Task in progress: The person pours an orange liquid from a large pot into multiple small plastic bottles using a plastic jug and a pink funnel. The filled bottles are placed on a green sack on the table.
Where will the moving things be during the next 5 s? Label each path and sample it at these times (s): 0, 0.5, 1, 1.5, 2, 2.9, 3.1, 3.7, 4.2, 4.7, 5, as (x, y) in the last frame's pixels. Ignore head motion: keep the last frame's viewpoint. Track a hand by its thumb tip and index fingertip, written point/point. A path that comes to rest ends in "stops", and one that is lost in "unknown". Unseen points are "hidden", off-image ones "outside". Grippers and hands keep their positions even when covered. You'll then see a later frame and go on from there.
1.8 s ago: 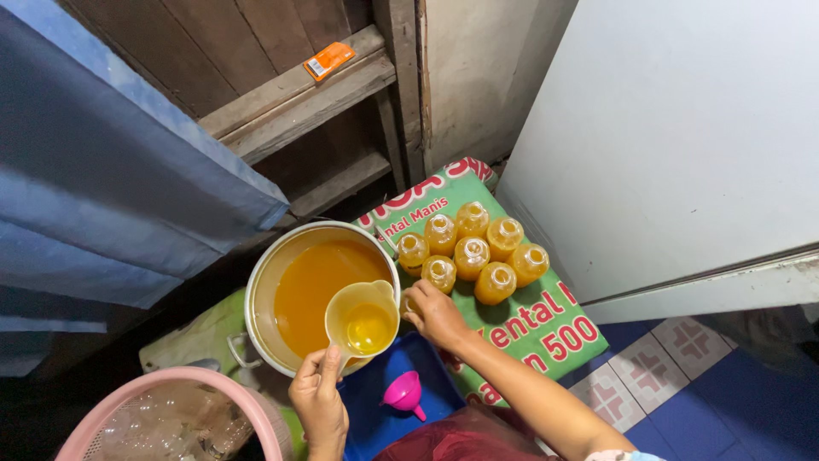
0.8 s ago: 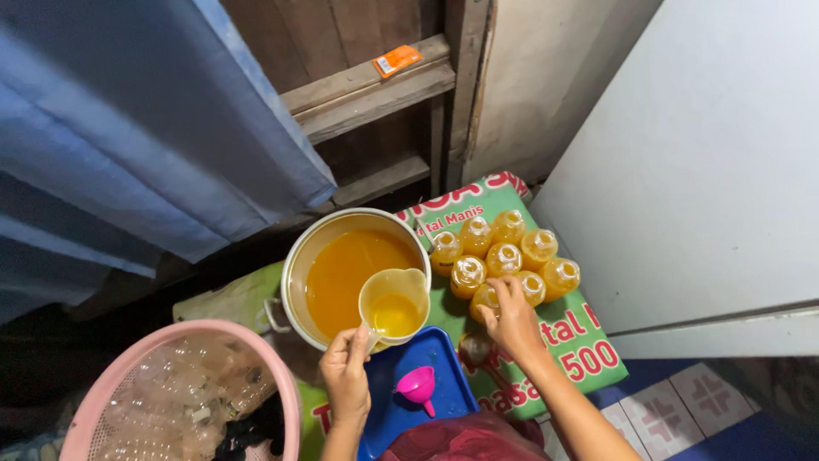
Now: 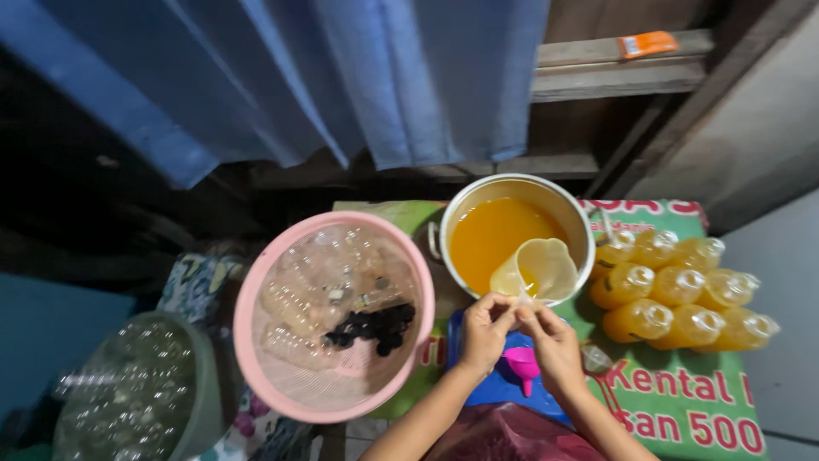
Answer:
translucent plastic jug: (536, 273) (523, 270) (523, 275) (539, 270) (527, 273) (513, 269) (517, 270) (497, 242) (495, 266) (513, 272) (500, 248)
clear plastic bottle: hidden hidden (345, 265) (352, 251) (506, 285) (540, 285) (573, 283) (573, 295) (580, 291) (586, 291) (573, 278)
left hand: (519, 308)/(520, 305) (384, 295)/(367, 275) (366, 298)/(353, 266) (328, 295)/(347, 256) (486, 341)/(512, 306) (510, 334)/(511, 296) (505, 293)/(494, 270) (501, 270)/(510, 266) (499, 293)/(513, 285) (499, 284)/(494, 264) (483, 258)/(476, 237)
right hand: (524, 313)/(515, 305) (526, 306)/(516, 300) (523, 311)/(513, 307) (528, 315)/(520, 310) (525, 320)/(518, 312) (537, 298)/(560, 267) (572, 288)/(593, 265) (569, 298)/(591, 282) (575, 298)/(594, 280) (567, 303)/(600, 278) (552, 292)/(593, 261)

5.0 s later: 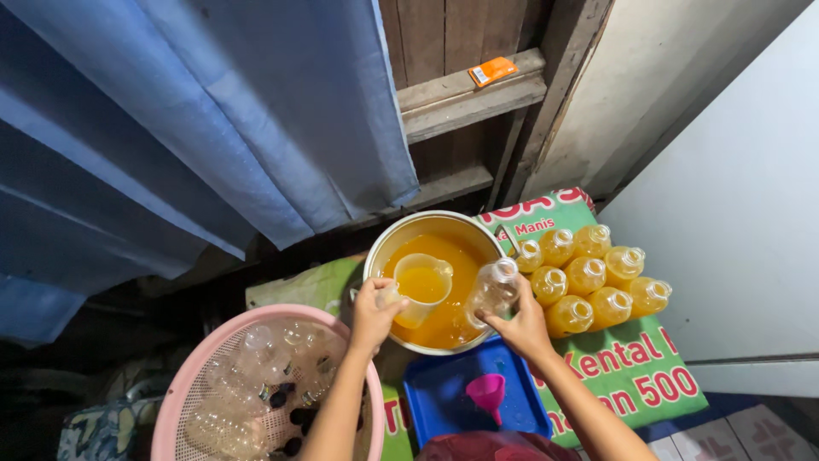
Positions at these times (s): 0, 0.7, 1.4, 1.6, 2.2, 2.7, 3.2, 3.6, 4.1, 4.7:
translucent plastic jug: (420, 286) (418, 280) (433, 279) (432, 278) (435, 275) stops
clear plastic bottle: (493, 293) (473, 294) stops
left hand: (407, 301)/(394, 283) (399, 291)/(394, 269) (418, 289)/(413, 265) (417, 288)/(412, 262) (423, 281)/(416, 252) (424, 280)/(418, 250) (424, 278)/(419, 250) (425, 278)/(418, 246) stops
right hand: (479, 313)/(504, 270) (467, 310)/(484, 268) (462, 314)/(480, 270) (464, 315)/(481, 269) (464, 314)/(483, 270) (464, 314)/(483, 270) (461, 313)/(482, 269) stops

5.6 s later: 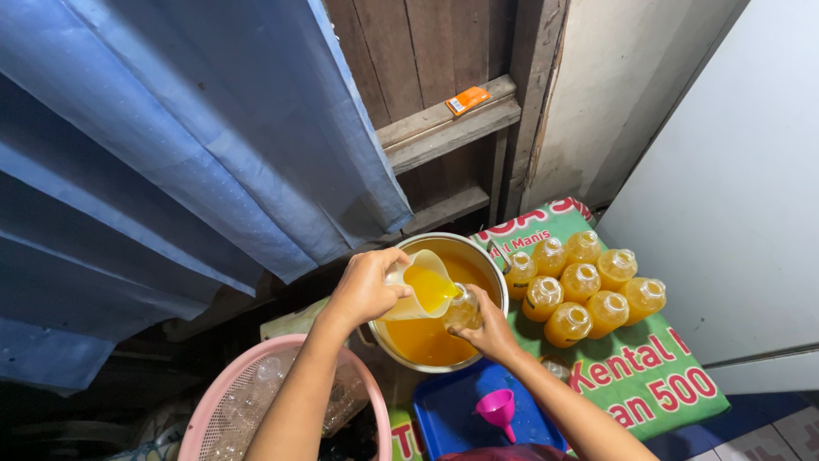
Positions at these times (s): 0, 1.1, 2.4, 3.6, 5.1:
left hand: (411, 291)/(406, 259) (411, 290)/(408, 259) (412, 288)/(412, 260) (416, 290)/(418, 265) (421, 289)/(439, 264)

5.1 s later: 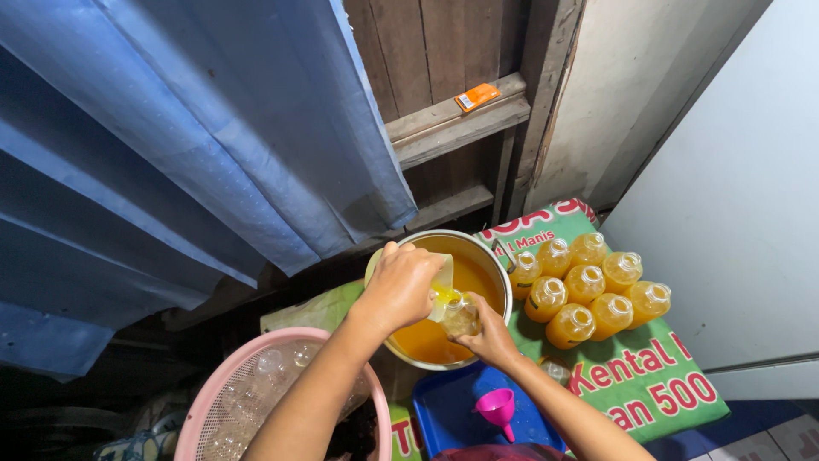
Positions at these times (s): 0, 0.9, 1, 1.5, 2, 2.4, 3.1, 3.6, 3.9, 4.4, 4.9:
translucent plastic jug: (412, 277) (417, 268) (422, 268) (422, 271) (421, 301) (412, 303) (415, 301) (420, 288) (428, 286) (434, 288) (439, 287)
clear plastic bottle: (461, 318) (467, 327) (467, 324) (469, 312) (482, 306) (483, 304) (482, 303) (475, 305) stops
left hand: (427, 288)/(445, 263) (464, 307)/(462, 301) (465, 315)/(465, 307) (415, 283)/(408, 260) (421, 318)/(418, 299) (431, 326)/(435, 323) (408, 310)/(395, 293) (407, 295)/(401, 269) (417, 293)/(410, 266) (426, 294)/(420, 267) (431, 291)/(428, 265)
right hand: (449, 338)/(467, 292) (449, 336)/(463, 295) (451, 333)/(462, 300) (459, 330)/(479, 292) (468, 320)/(495, 288) (470, 318)/(495, 288) (468, 320)/(493, 287) (467, 322)/(485, 285) stops

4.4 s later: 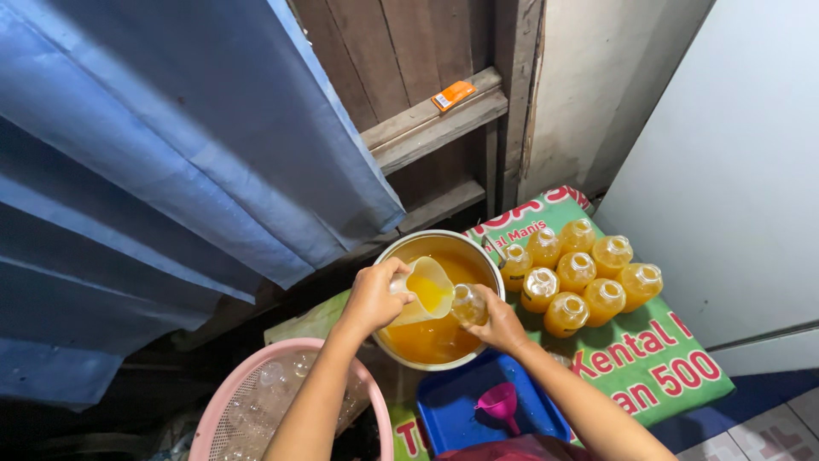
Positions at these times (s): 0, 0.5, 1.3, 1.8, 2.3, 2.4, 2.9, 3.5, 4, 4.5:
left hand: (413, 296)/(406, 269) (418, 292)/(413, 267) (420, 291)/(418, 267) (421, 290)/(420, 266) (423, 291)/(422, 268) (424, 292)/(423, 268) (428, 290)/(429, 267) (428, 289)/(430, 265) (429, 287)/(436, 263) (428, 287)/(438, 268)

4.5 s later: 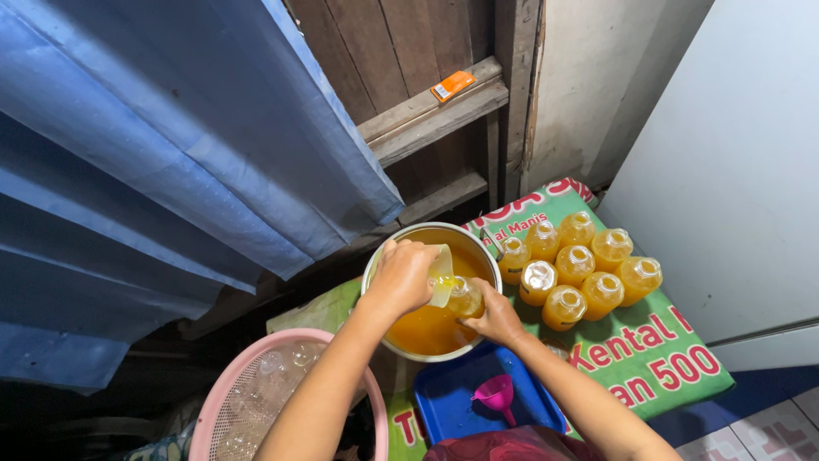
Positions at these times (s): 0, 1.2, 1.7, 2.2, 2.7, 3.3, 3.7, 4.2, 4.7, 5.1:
translucent plastic jug: (422, 273) (412, 261) (431, 257) (409, 275) (402, 299) (405, 298) (409, 281) (426, 274) stops
left hand: (424, 279)/(435, 260) (445, 280)/(451, 270) (472, 292)/(471, 289) (404, 281)/(391, 260) (425, 315)/(429, 311) (397, 306)/(387, 287) (396, 288)/(390, 260) (420, 280)/(420, 254) (427, 277)/(430, 255) (432, 275)/(438, 254)

